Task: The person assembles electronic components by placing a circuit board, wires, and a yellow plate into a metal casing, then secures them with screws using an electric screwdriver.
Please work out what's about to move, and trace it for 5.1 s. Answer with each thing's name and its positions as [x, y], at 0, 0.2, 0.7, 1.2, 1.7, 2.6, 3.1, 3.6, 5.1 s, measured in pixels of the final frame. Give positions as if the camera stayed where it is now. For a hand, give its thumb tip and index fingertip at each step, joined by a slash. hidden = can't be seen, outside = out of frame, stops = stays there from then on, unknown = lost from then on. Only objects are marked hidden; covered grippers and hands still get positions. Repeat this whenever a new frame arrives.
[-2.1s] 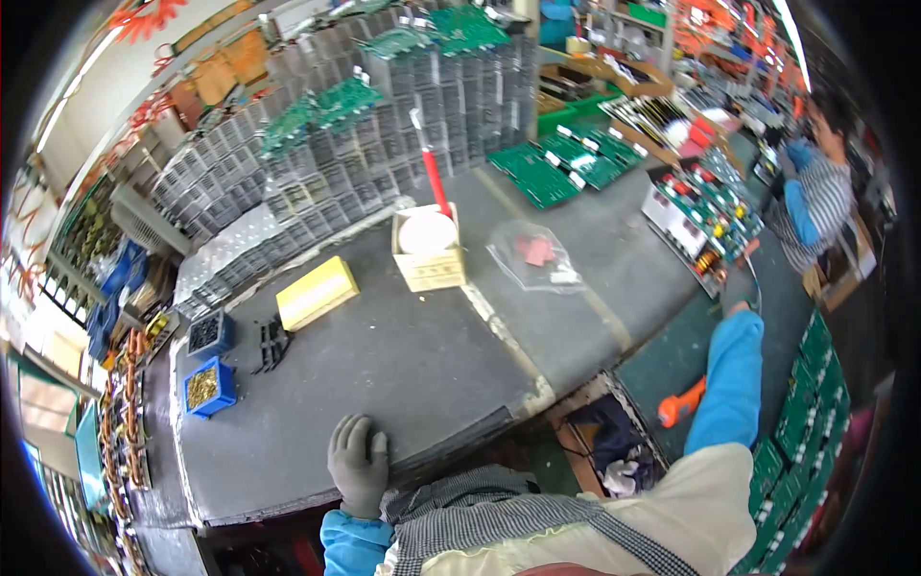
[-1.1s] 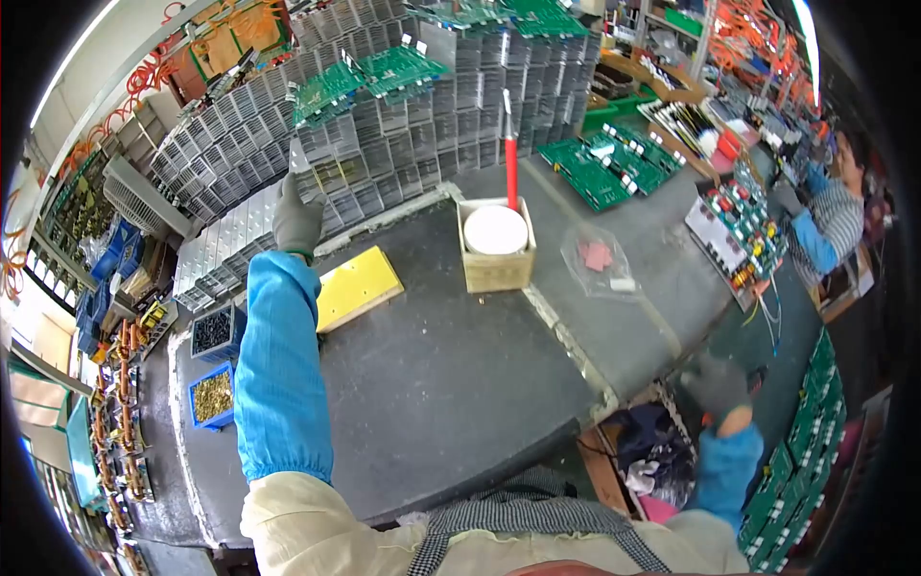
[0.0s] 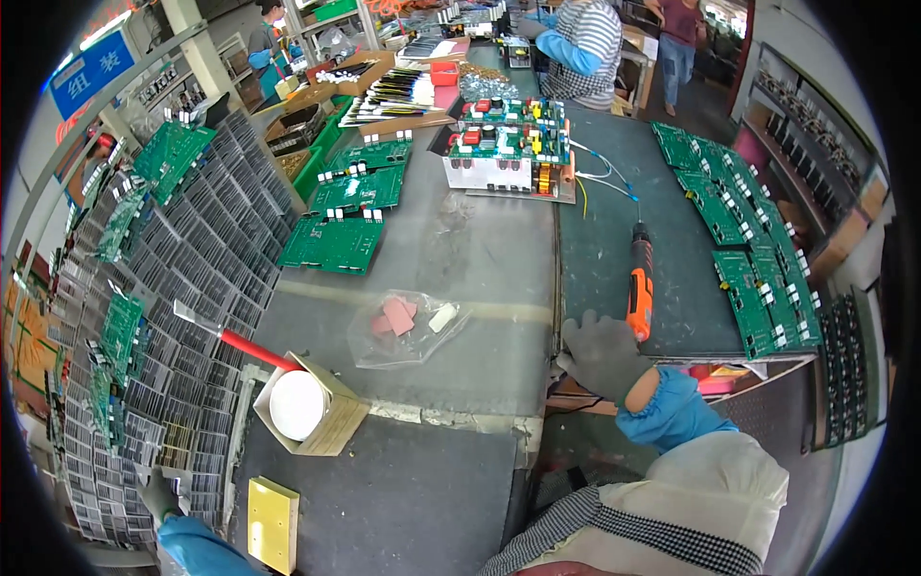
pair of aluminium heat sink bars: [173, 481] [160, 483] [233, 513] [409, 539] [432, 521] [389, 539] [402, 536] [396, 537] [410, 546]
left hand: [150, 468]/[142, 478] [148, 487]/[150, 493] outside [474, 552]/outside [389, 556]/[343, 543] outside [430, 568]/outside [426, 572]/outside outside
right hand: [564, 360]/[578, 337] [559, 358]/[573, 334] [563, 361]/[578, 338] [536, 518]/[510, 492] [546, 521]/[523, 486] [432, 504]/[397, 453] [440, 512]/[410, 477] [434, 512]/[411, 476] [446, 532]/[422, 487]

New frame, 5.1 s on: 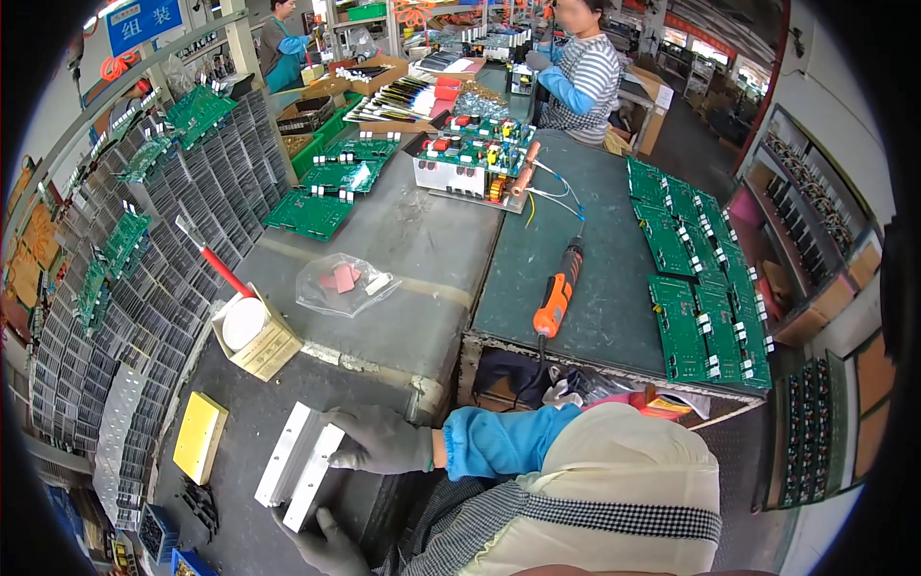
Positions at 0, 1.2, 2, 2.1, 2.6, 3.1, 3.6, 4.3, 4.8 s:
left hand: [323, 511]/[272, 507] [320, 513]/[272, 511] outside outside [138, 446]/[135, 444] [171, 327]/[168, 320] [190, 306]/[188, 296] outside outside
right hand: [334, 462]/[324, 416] [462, 255]/[454, 222] [389, 356]/[376, 342] [388, 350]/[377, 335] [371, 375]/[368, 363] [386, 368]/[383, 356] [399, 357]/[399, 340] [394, 309]/[396, 281] [379, 312]/[376, 284]

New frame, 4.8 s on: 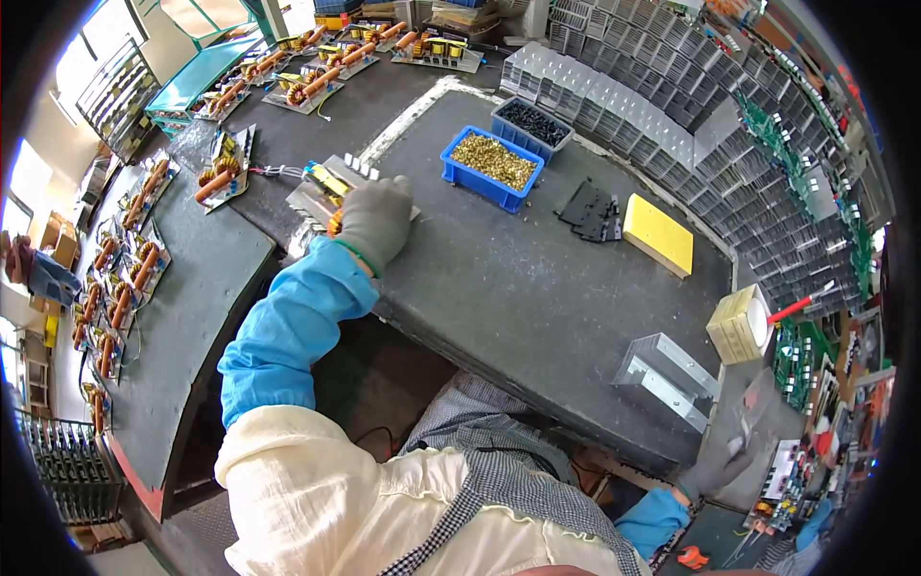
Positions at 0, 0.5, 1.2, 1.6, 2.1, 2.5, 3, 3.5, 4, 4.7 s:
circuit board with copper coils and wires: [350, 206] [405, 232] [382, 214] [408, 236] [398, 241] [484, 292] [542, 325] [544, 318] [537, 322] [527, 321]
circuit board with copper coils and wires: [226, 168] [226, 168] [254, 142] [261, 137] [188, 133] [202, 194] [207, 199] [213, 204] [222, 213] [222, 213]
left hand: [398, 202]/[394, 194] [403, 211]/[391, 160] [570, 96]/[588, 92] [268, 132]/[278, 120] [173, 153]/[173, 142] [198, 211]/[194, 205] [489, 293]/[523, 278] [525, 300]/[546, 295] [508, 378]/[532, 346] [560, 379]/[568, 379]
right hand: [741, 443]/[754, 437] [678, 451]/[702, 424] [397, 236]/[400, 218] [410, 258]/[415, 232] [421, 275]/[417, 263] [526, 338]/[518, 318] [547, 378]/[575, 358] [534, 346]/[542, 316] [538, 356]/[558, 334] [567, 351]/[584, 317]

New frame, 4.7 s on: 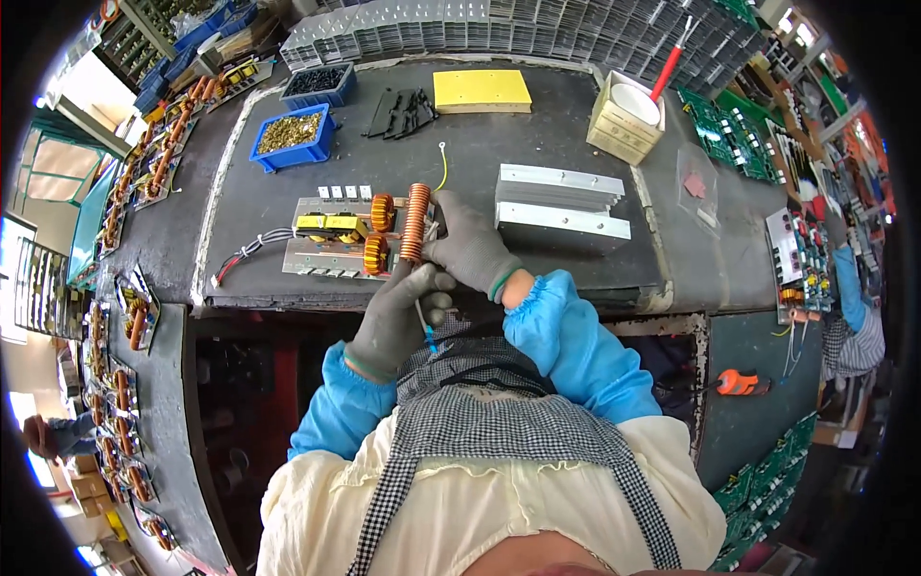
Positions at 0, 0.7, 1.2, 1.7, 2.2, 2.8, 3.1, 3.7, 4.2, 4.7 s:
circuit board with copper coils and wires: [360, 233] [355, 234] [345, 232] [342, 233] [367, 234] [368, 227] [357, 233] [357, 229] [372, 228] [255, 189]
left hand: [420, 265]/[438, 262] [302, 208]/[305, 200] [314, 260]/[326, 226] [325, 246]/[328, 210] [340, 242]/[349, 215] [342, 245]/[357, 215] [319, 239]/[340, 214] [315, 241]/[336, 210] [349, 244]/[353, 219] [254, 213]/[243, 174]
right hand: [434, 239]/[434, 200] [447, 218]/[448, 209] [330, 226]/[352, 222] [348, 236]/[356, 226] [409, 250]/[406, 225] [425, 279]/[415, 234] [424, 279]/[420, 236] [410, 280]/[406, 233] [430, 286]/[422, 235] [412, 269]/[406, 221]

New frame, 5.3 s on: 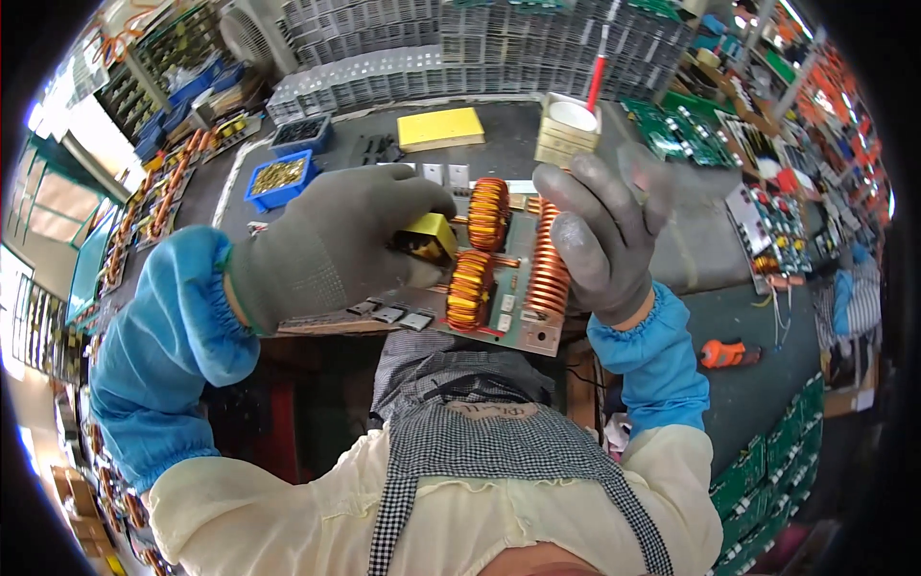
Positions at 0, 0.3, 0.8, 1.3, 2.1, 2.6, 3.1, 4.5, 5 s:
pair of aluminium heat sink bars: [515, 212] [515, 212] [515, 212] [500, 212] [475, 212] [480, 218] [478, 215] [471, 191] [471, 191]
circuit board with copper coils and wires: [458, 259] [542, 241] [573, 131] [574, 187] [569, 208] [570, 206] [569, 204] [557, 216] [554, 217]
left hand: [424, 275]/[448, 207] [456, 261]/[493, 161] [445, 105]/[481, 55] [503, 160]/[494, 192] [478, 253]/[474, 225] [483, 261]/[472, 232] [485, 260]/[473, 231] [469, 257]/[497, 221] [469, 257]/[496, 222]
right hand: [527, 235]/[549, 217] [620, 251]/[668, 232] [654, 196]/[663, 153] [649, 175]/[635, 180] [642, 189]/[625, 190] [635, 187]/[623, 190] [637, 183]/[621, 190] [632, 200]/[649, 168] [637, 228]/[627, 217]

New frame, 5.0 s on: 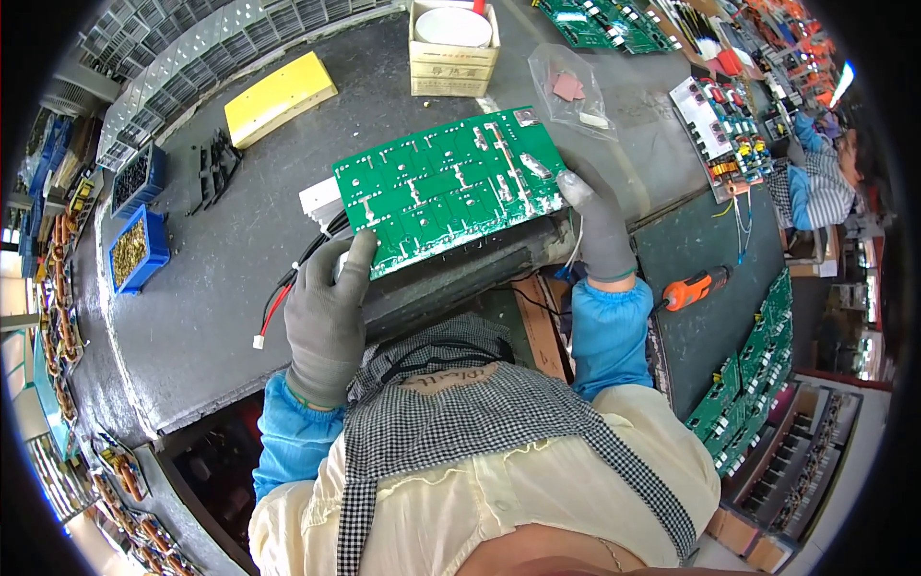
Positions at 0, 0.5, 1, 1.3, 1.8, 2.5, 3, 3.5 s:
left hand: [352, 283]/[368, 234] [349, 285]/[369, 237] [354, 283]/[369, 235] [356, 286]/[370, 237] [348, 283]/[357, 236] [352, 283]/[359, 240] [359, 280]/[363, 238] [362, 284]/[350, 232]
right hand: [568, 175]/[550, 151] [561, 177]/[543, 166] [565, 176]/[544, 168] [569, 182]/[550, 166] [555, 182]/[537, 168] [563, 209]/[600, 177] [720, 201]/[757, 157] [377, 310]/[370, 275]

